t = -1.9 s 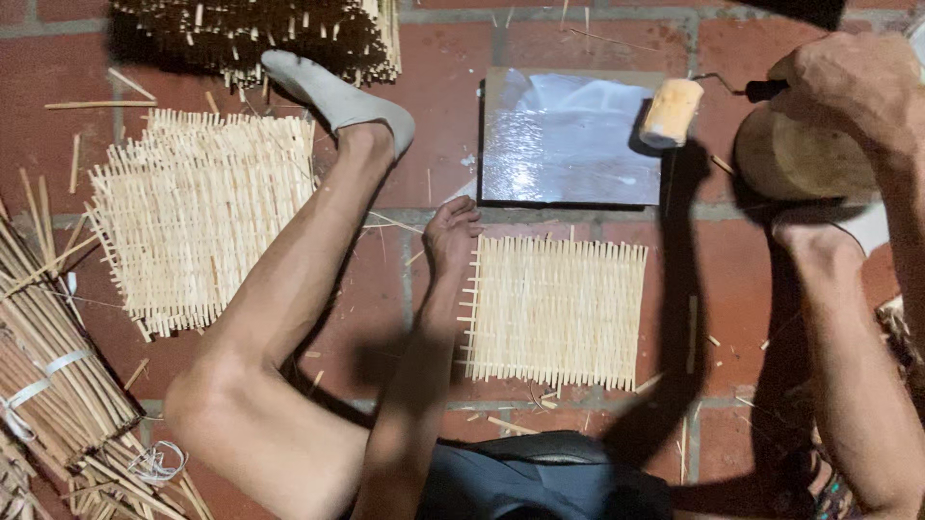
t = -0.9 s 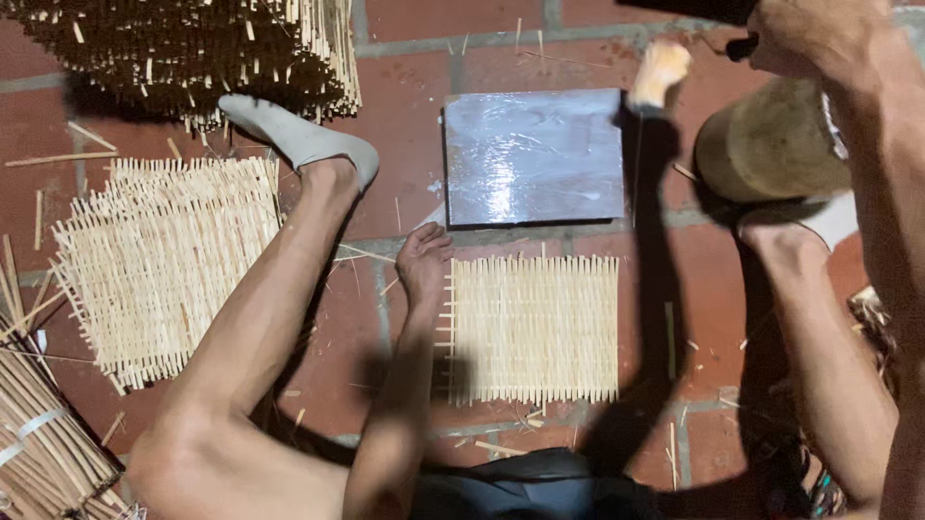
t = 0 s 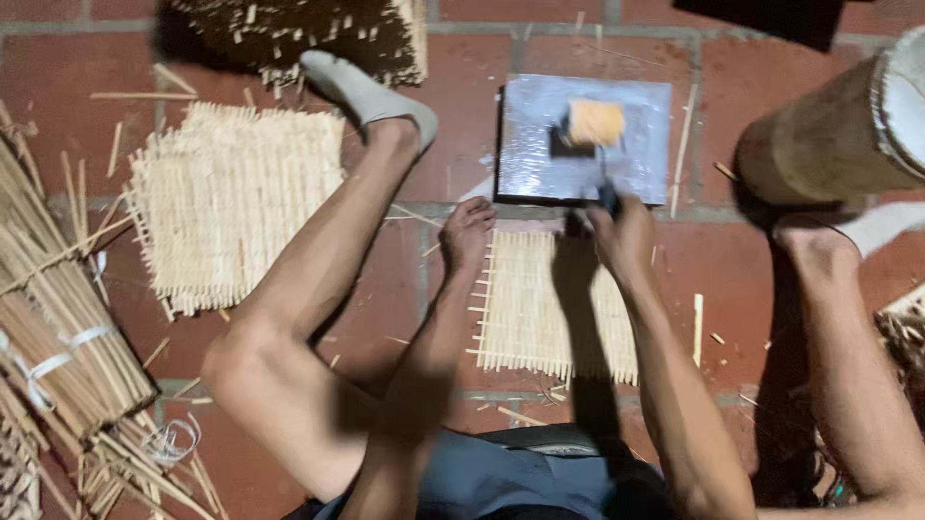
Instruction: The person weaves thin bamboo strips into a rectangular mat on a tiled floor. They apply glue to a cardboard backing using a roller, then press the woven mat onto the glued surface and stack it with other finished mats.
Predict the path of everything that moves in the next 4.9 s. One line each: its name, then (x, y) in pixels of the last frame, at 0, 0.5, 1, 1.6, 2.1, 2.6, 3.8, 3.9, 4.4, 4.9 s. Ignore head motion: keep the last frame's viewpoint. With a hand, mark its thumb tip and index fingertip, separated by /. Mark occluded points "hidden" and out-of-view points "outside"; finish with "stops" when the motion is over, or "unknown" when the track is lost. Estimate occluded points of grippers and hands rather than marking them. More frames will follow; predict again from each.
glue roller with black handle: (594, 123) (520, 190) outside (918, 157) (896, 166) hidden hidden hidden hidden hidden
cardboard backing sheet: (584, 147) (584, 147) (584, 147) (584, 147) (575, 147) (615, 138) (561, 305) (563, 302) stops
left hand: (483, 217)/(484, 194) (468, 208)/(468, 189) (460, 178)/(467, 175) (476, 126)/(488, 160) (494, 113)/(481, 153) (466, 117)/(473, 122) (473, 311)/(481, 287) (475, 306)/(485, 282) (475, 301)/(490, 277) (483, 307)/(489, 298)
right hand: (592, 204)/(605, 189) (534, 269)/(546, 269) outside (867, 248)/(876, 228) (656, 148)/(644, 152) (734, 183)/(722, 154) (627, 339)/(629, 317) (631, 339)/(630, 320) (647, 339)/(646, 314) (641, 329)/(638, 315)

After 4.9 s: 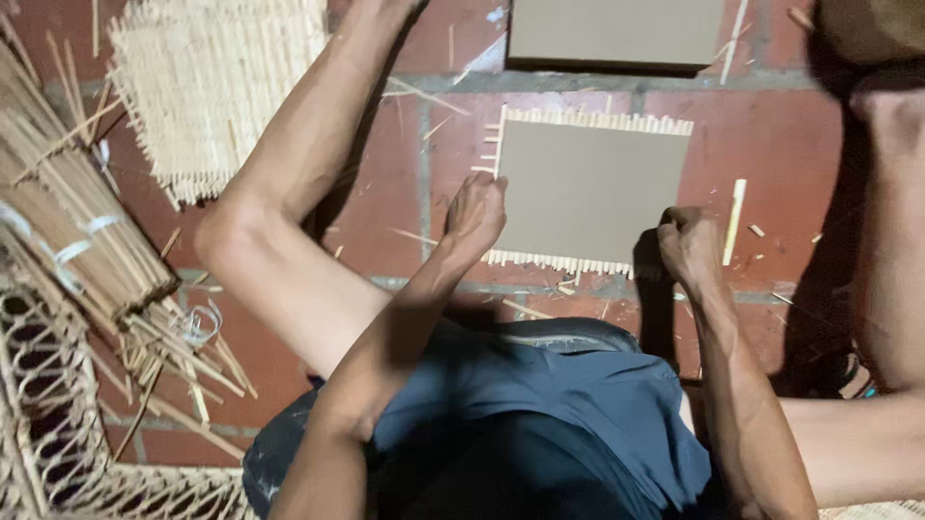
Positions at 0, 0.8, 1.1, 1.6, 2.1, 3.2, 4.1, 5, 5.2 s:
woven bamboo mat: (597, 121) (578, 271) (540, 178) (537, 181) (536, 118) outside outside outside hidden
left hand: (493, 199)/(500, 191) (508, 225)/(514, 207) (515, 191)/(541, 185) (472, 197)/(514, 187) (397, 205)/(445, 188) outside outside (187, 86)/(187, 84) (188, 103)/(187, 101)
right hand: (671, 226)/(670, 211) (673, 197)/(676, 194) (641, 265)/(651, 252) (721, 282)/(719, 249) (652, 200)/(654, 176) outside outside (602, 186)/(611, 152) (610, 207)/(620, 186)

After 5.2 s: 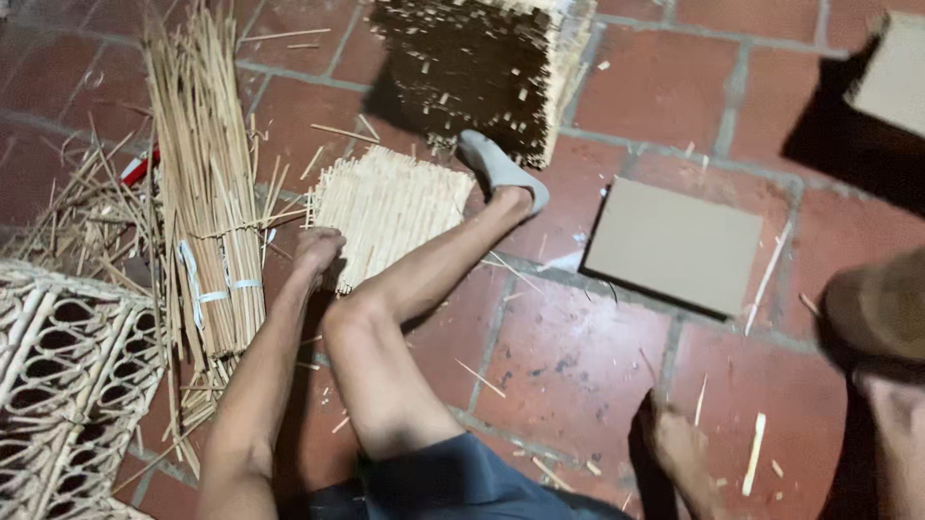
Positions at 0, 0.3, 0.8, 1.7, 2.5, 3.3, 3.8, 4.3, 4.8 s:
woven bamboo mat: (383, 214) (383, 214) (383, 214) (383, 214) (387, 229) (533, 312) (651, 380) (622, 389) (637, 384)
flat bamboo stick: (754, 454) (754, 454) (754, 454) (754, 454) (754, 454) (754, 454) (754, 454) (713, 438) (761, 491)
left hand: (349, 234)/(347, 232) (449, 230)/(455, 210) (534, 264)/(528, 259) (338, 254)/(312, 255) (312, 243)/(302, 226) unknown
right hand: (643, 414)/(655, 397) (653, 410)/(656, 393) (657, 418)/(667, 397) (681, 427)/(689, 423) (667, 444)/(682, 413) (744, 465)/(752, 464) (741, 449)/(730, 447) (696, 455)/(704, 443) (755, 510)/(751, 517)

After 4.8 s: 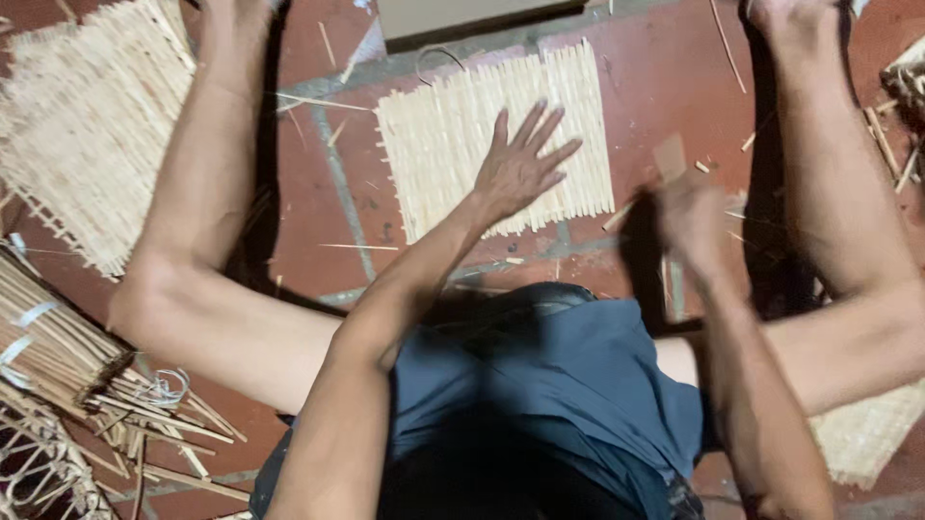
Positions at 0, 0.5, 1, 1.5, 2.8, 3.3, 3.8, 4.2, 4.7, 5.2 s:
flat bamboo stick: (671, 162) (593, 229) (581, 223) (565, 219) (595, 206) (589, 202) (529, 212) (534, 214) (503, 221) (500, 228)
left hand: (563, 179)/(577, 139) (578, 170)/(589, 132) (582, 154)/(595, 109) (567, 156)/(575, 106) (585, 160)/(600, 124) (584, 157)/(599, 121) (519, 155)/(529, 108) (526, 160)/(534, 114) stops
right hand: (670, 183)/(670, 192) (588, 240)/(592, 242) (581, 243)/(585, 244) (571, 235)/(577, 232) (595, 218)/(598, 211) (592, 211)/(597, 208) (534, 227)/(538, 219) (539, 224)/(543, 222) (509, 230)/(512, 224) (503, 240)/(508, 235)

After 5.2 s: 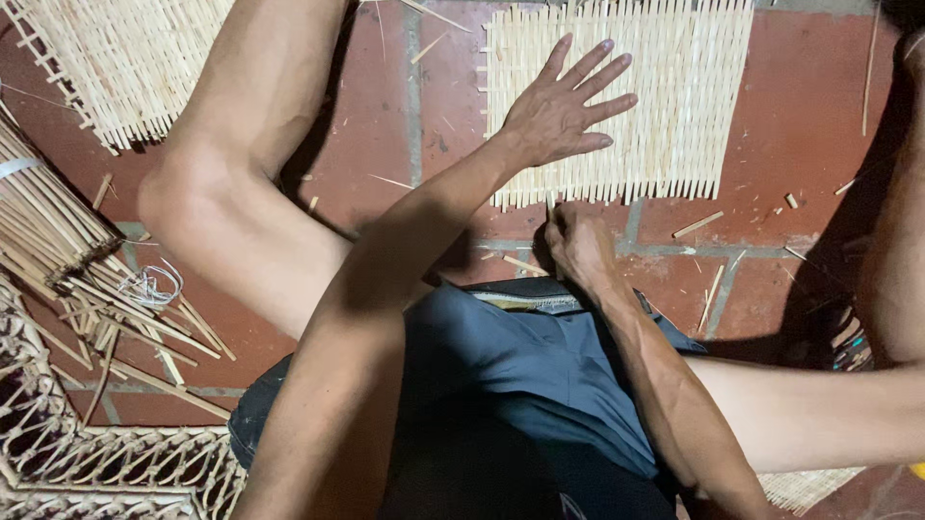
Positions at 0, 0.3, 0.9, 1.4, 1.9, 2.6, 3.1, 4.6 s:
flat bamboo stick: (552, 211) (553, 204) (530, 205) (514, 209) (551, 207) (579, 214) (685, 213) (633, 191)
left hand: (610, 145)/(636, 97) (612, 146)/(637, 96) (607, 151)/(631, 95) (574, 148)/(601, 84) (574, 148)/(599, 88) (611, 160)/(637, 112) (641, 157)/(666, 112) (619, 183)/(646, 150)
right hand: (551, 224)/(555, 219) (558, 220)/(558, 217) (529, 213)/(533, 215) (515, 219)/(519, 219) (553, 224)/(558, 219) (575, 227)/(580, 224) (671, 219)/(674, 217) (642, 203)/(648, 205)

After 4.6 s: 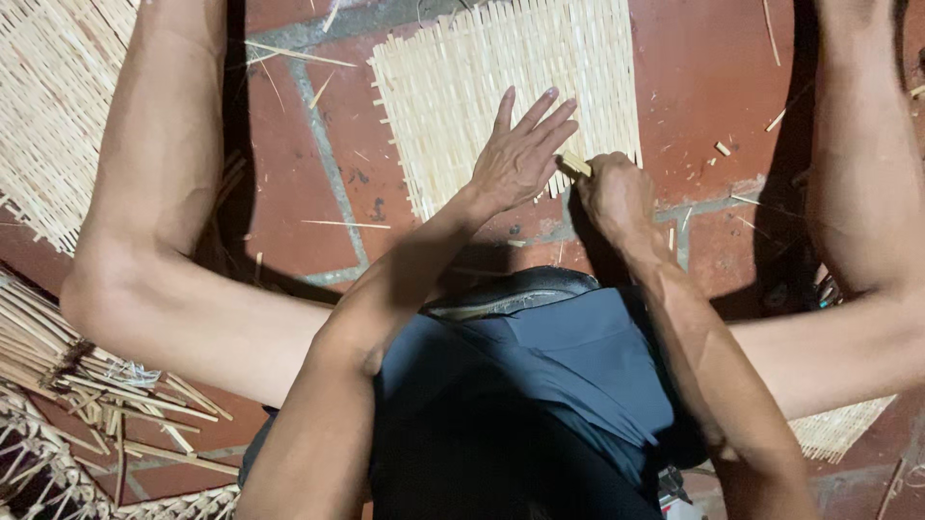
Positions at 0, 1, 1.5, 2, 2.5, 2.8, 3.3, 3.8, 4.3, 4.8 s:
flat bamboo stick: (577, 165) (611, 160) (609, 164) (592, 156) (609, 160) (604, 157) (596, 153) (595, 147) (585, 57) (583, 26)
left hand: (558, 160)/(574, 122) (559, 157)/(576, 127) (562, 157)/(579, 127) (562, 157)/(577, 127) (559, 157)/(576, 121) (558, 156)/(576, 121) (558, 158)/(576, 123) (557, 159)/(573, 126) (568, 187)/(586, 150) (570, 190)/(586, 153)
right hand: (588, 175)/(595, 176) (591, 177)/(590, 180) (585, 176)/(588, 174) (588, 178)/(595, 176) (589, 176)/(593, 182) (586, 177)/(589, 181) (586, 175)/(588, 171) (581, 174)/(585, 173) (573, 70)/(581, 59) (581, 30)/(582, 5)

